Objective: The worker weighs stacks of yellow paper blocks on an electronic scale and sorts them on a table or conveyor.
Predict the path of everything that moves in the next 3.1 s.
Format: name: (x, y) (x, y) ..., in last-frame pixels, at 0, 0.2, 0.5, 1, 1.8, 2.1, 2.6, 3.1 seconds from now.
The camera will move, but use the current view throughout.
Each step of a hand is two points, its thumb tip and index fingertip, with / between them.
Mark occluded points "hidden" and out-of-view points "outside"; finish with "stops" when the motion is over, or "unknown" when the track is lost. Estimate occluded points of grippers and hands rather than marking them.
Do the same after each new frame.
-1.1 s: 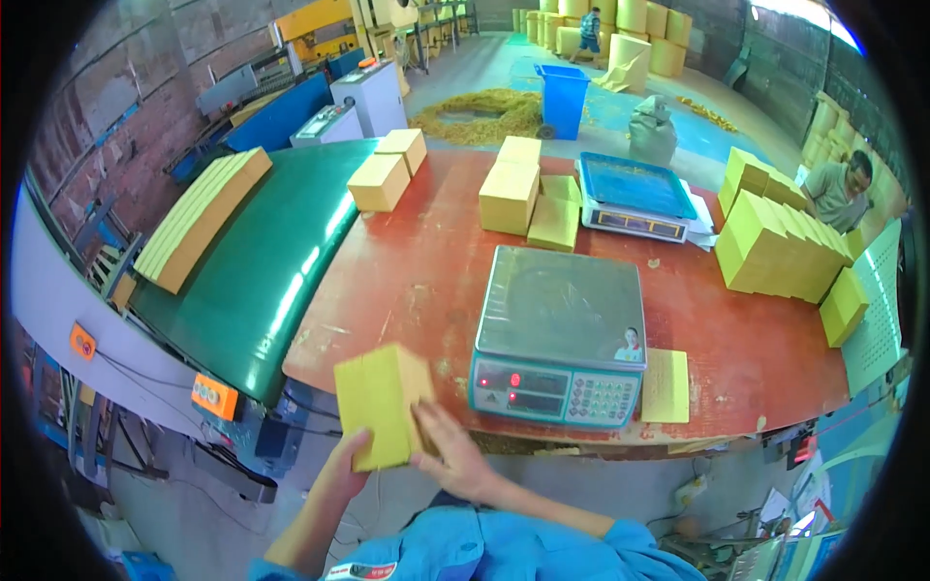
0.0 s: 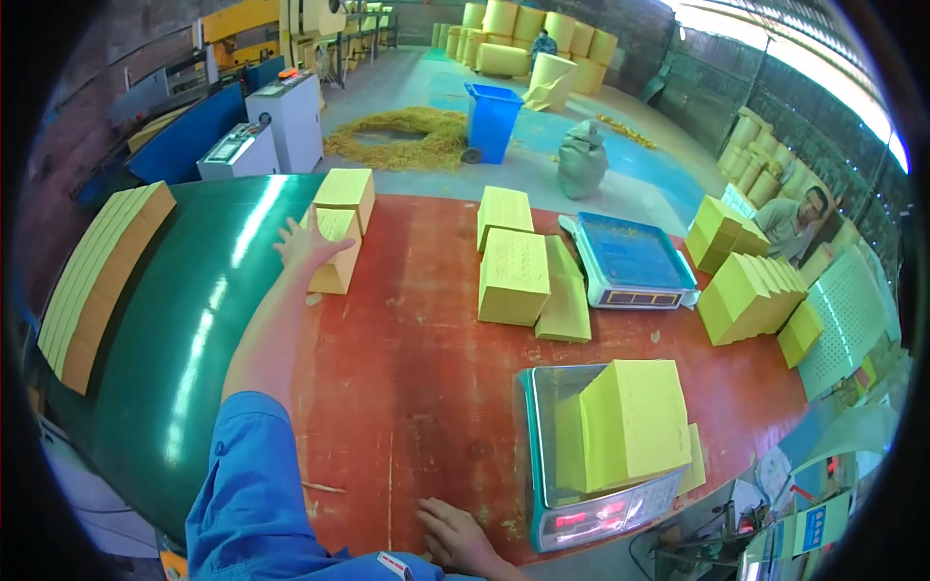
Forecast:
yellow paper block: (334, 250) (325, 246) (392, 353) (410, 560) outside (755, 435) (689, 407) (669, 398)
left hand: (349, 245)/(309, 203) (341, 258)/(308, 222) (376, 389)/(369, 321) outside/(336, 565) outside (725, 396)/(688, 365) (670, 364)/(622, 347) (639, 352)/(611, 343)
right hand: (424, 539)/(417, 512) (421, 536)/(414, 514) (423, 536)/(416, 510) (420, 543)/(422, 504) (624, 551)/(592, 510) (749, 361)/(706, 356) (702, 356)/(669, 359) (691, 355)/(660, 344)

